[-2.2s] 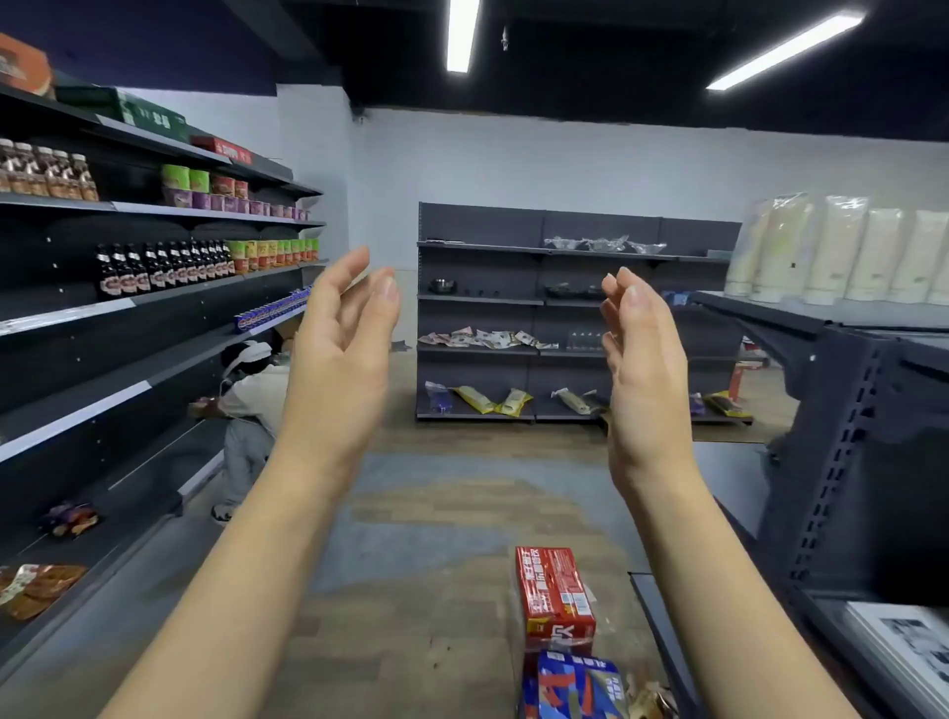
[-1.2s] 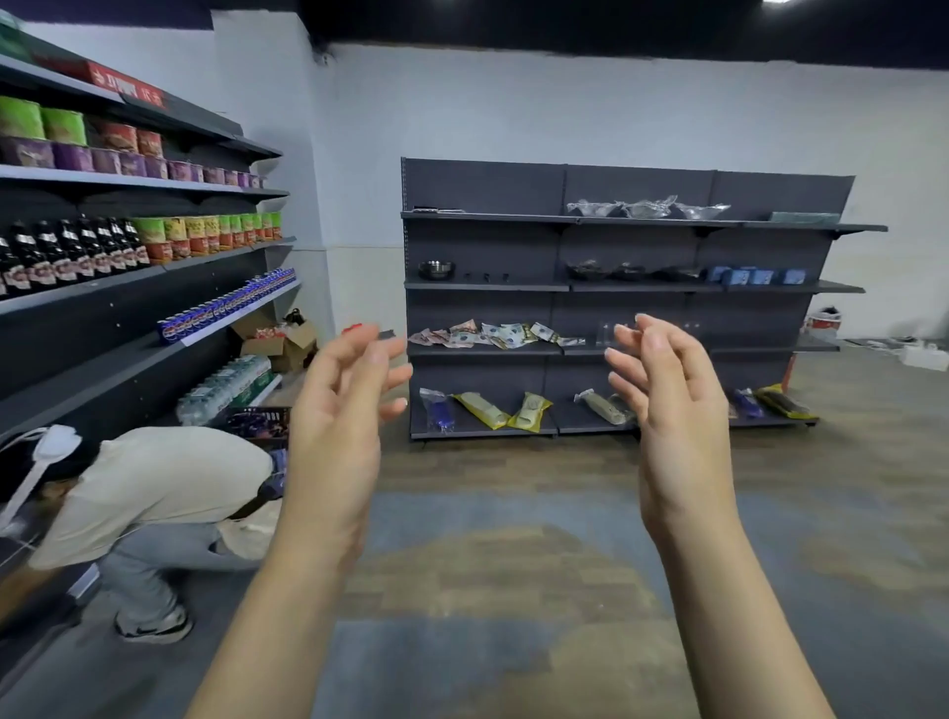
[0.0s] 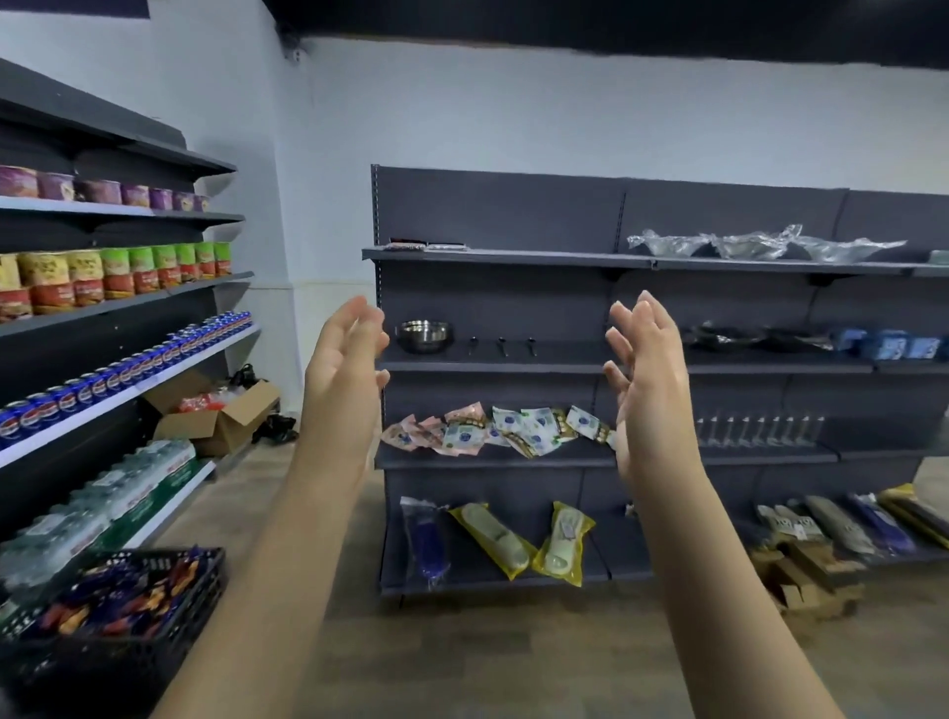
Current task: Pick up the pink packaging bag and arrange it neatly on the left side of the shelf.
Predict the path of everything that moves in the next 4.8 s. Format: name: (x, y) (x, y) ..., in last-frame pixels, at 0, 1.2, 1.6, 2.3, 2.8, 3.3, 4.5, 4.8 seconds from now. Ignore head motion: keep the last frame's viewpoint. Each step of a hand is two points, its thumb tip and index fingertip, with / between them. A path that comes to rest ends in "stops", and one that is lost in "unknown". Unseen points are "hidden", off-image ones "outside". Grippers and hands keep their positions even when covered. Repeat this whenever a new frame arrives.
left hand: (376, 303)/(381, 286) (460, 273)/(444, 259) (449, 269)/(438, 257) (434, 256)/(427, 245) (431, 311)/(425, 301) (421, 400)/(417, 395) (407, 421)/(401, 423) (408, 405)/(408, 408)
right hand: (634, 304)/(633, 283) (494, 275)/(503, 265) (475, 274)/(482, 268) (449, 254)/(457, 244) (447, 314)/(452, 303) (437, 401)/(438, 392) (419, 415)/(419, 415) (423, 411)/(422, 410)

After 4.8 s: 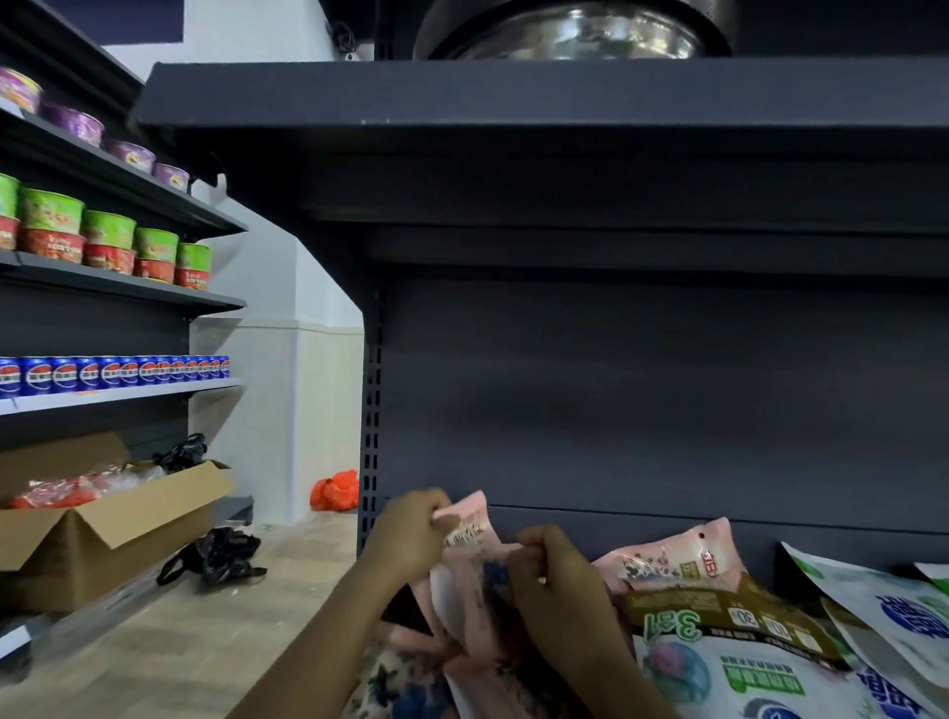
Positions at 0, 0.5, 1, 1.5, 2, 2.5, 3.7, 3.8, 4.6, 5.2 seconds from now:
pink detergent pouch: (472, 581) (493, 509) (476, 479) (445, 515) (446, 521) (447, 525) (445, 455) stops
pink detergent pouch: hidden (457, 631) (457, 631) (457, 631) (457, 631) (457, 631) (491, 638) (504, 623) (476, 497) (431, 545)
left hand: (454, 511)/(452, 528) (504, 413)/(502, 422) (457, 532)/(445, 513) (443, 565)/(415, 580) (428, 569)/(399, 564) (416, 561)/(408, 575) (492, 605)/(476, 601) (495, 592)/(488, 573) (475, 547)/(440, 537) (426, 601)/(400, 581)
right hand: (519, 546)/(513, 537) (472, 548)/(515, 467) (462, 507)/(469, 487) (453, 562)/(471, 533) (432, 593)/(475, 547) (442, 604)/(478, 560) (510, 603)/(520, 619) (517, 604)/(529, 622) (464, 557)/(492, 503) (440, 588)/(470, 553)

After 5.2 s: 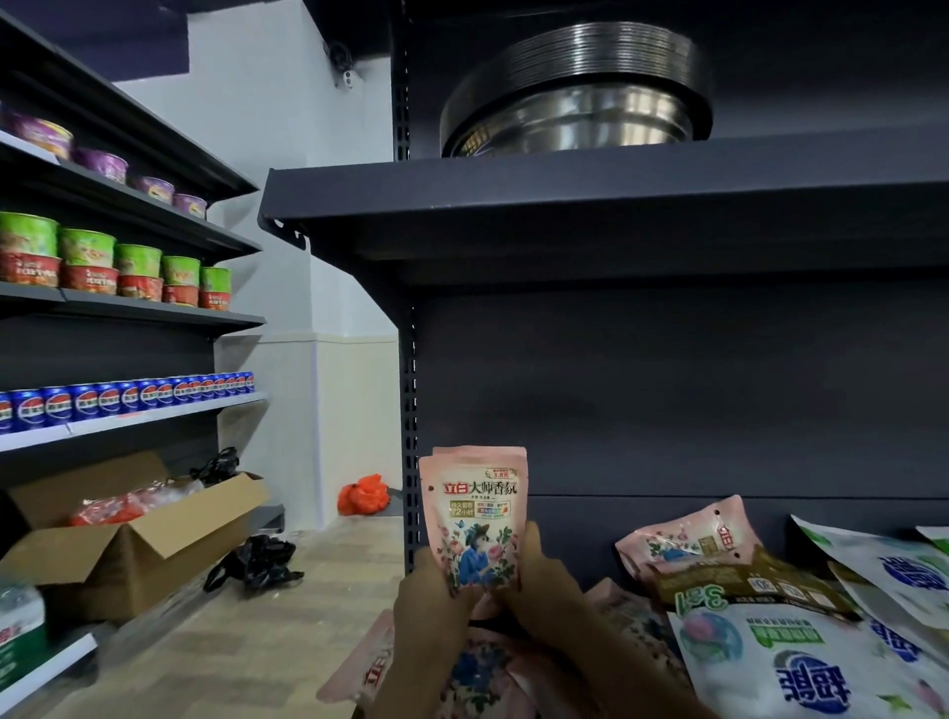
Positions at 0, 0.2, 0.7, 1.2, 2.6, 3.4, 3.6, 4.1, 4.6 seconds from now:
pink detergent pouch: (474, 531) (480, 532) (482, 529) (486, 531) hidden (476, 455) stops
pink detergent pouch: (463, 673) (463, 673) (463, 673) (463, 673) (487, 576) (484, 565) (477, 575) (469, 566) (457, 568)
left hand: (474, 580)/(450, 564) (471, 575)/(447, 556) (477, 565)/(451, 550) (476, 587)/(417, 554) (491, 453)/(501, 417) (465, 617)/(451, 573) (468, 622)/(446, 585) (473, 590)/(449, 565) (473, 585)/(450, 564)
right hand: (486, 567)/(508, 537) (495, 552)/(511, 535) (497, 552)/(516, 538) (499, 566)/(522, 543) (483, 614)/(486, 570) (484, 588)/(506, 554) (484, 592)/(514, 569) (483, 574)/(511, 557) (483, 573)/(513, 559)

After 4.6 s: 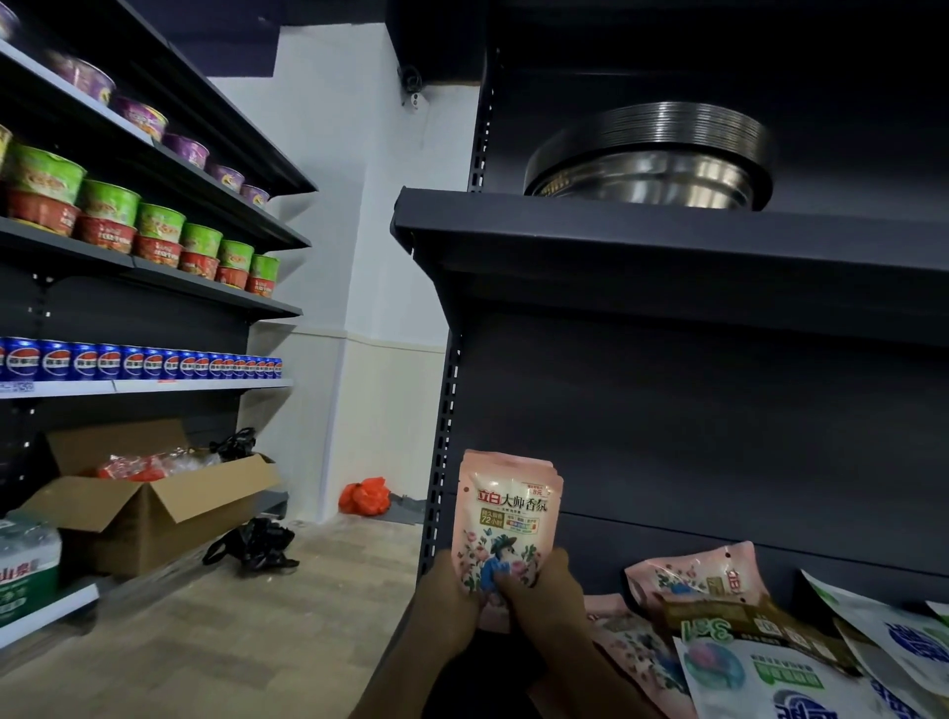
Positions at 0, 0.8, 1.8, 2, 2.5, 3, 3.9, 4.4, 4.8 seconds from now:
pink detergent pouch: (506, 543) (514, 471) stops
pink detergent pouch: (635, 652) (612, 659) (629, 513) (551, 518) (489, 556) (501, 572) (501, 561) (508, 566) (518, 478)
left hand: (490, 582)/(468, 559) (598, 595)/(575, 601) (612, 521)/(611, 472) (545, 532)/(528, 462) (492, 620)/(464, 543) (498, 640)/(482, 550) (495, 614)/(472, 538) (510, 556)/(474, 561) (620, 657)/(543, 650)
right hand: (500, 572)/(530, 563) (646, 599)/(632, 600) (618, 567)/(616, 556) (558, 594)/(547, 570) (506, 658)/(496, 609) (534, 633)/(534, 623) (551, 612)/(541, 604) (611, 629)/(593, 594) (659, 679)/(649, 644)

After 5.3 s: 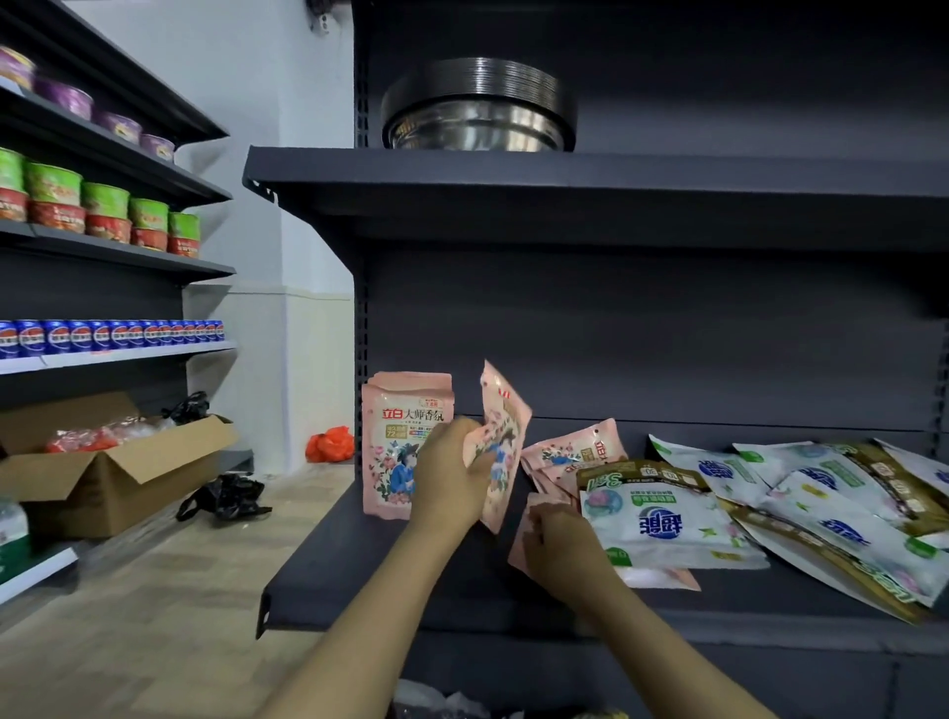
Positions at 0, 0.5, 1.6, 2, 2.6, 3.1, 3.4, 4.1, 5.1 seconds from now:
pink detergent pouch: (500, 445) (451, 425) (395, 466) stops
pink detergent pouch: (526, 546) (526, 546) (526, 546) (526, 546) (526, 546) (526, 546) (526, 546) (573, 540) (544, 400)
left hand: (490, 446)/(486, 432) (443, 451)/(434, 426) (375, 503)/(371, 473) (374, 496)/(373, 465) (361, 498)/(367, 473) (384, 465)/(384, 464) (519, 461)/(511, 461) (543, 525)/(536, 529) (517, 429)/(493, 409)
right hand: (530, 522)/(530, 521) (478, 465)/(484, 435) (409, 506)/(422, 488) (414, 506)/(428, 488) (414, 508)/(429, 491) (467, 481)/(468, 440) (557, 464)/(553, 437) (593, 541)/(579, 523) (532, 440)/(544, 430)

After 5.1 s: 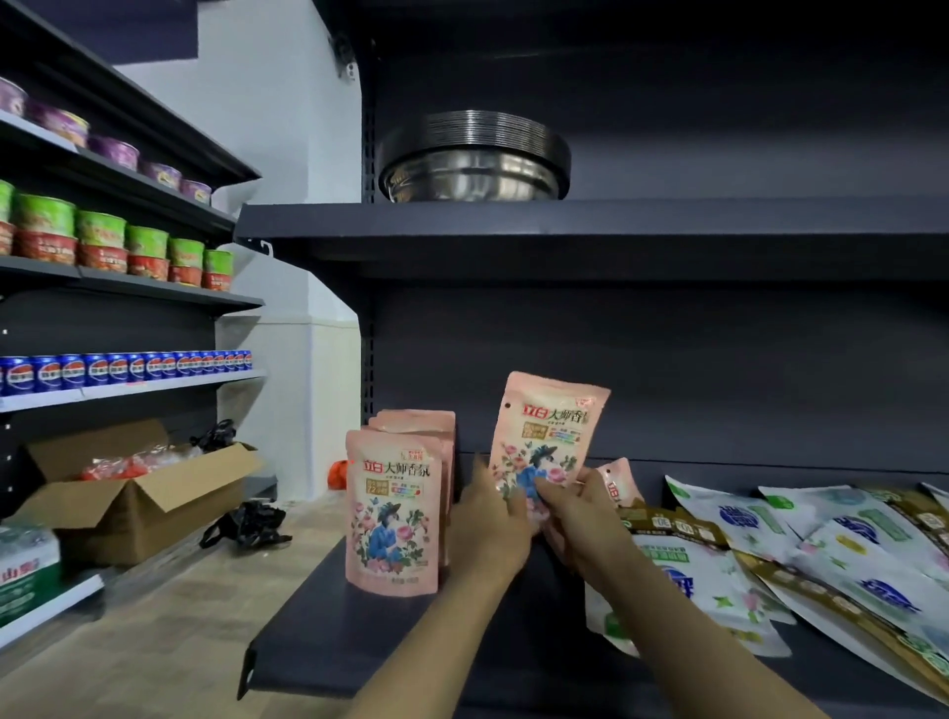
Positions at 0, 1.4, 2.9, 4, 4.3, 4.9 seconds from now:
pink detergent pouch: (543, 445) (508, 464) (525, 467) stops
pink detergent pouch: (612, 483) (612, 483) (612, 483) (663, 495) (662, 461) (679, 429)
left hand: (515, 475)/(492, 452) (517, 504)/(504, 481) (577, 468)/(570, 459) (651, 487)/(645, 485) (655, 439)/(652, 429) (650, 385)/(645, 401)
right hand: (531, 486)/(546, 475) (518, 499)/(530, 472) (614, 509)/(616, 486) (655, 516)/(656, 491) (661, 512)/(658, 501) (668, 461)/(661, 454)

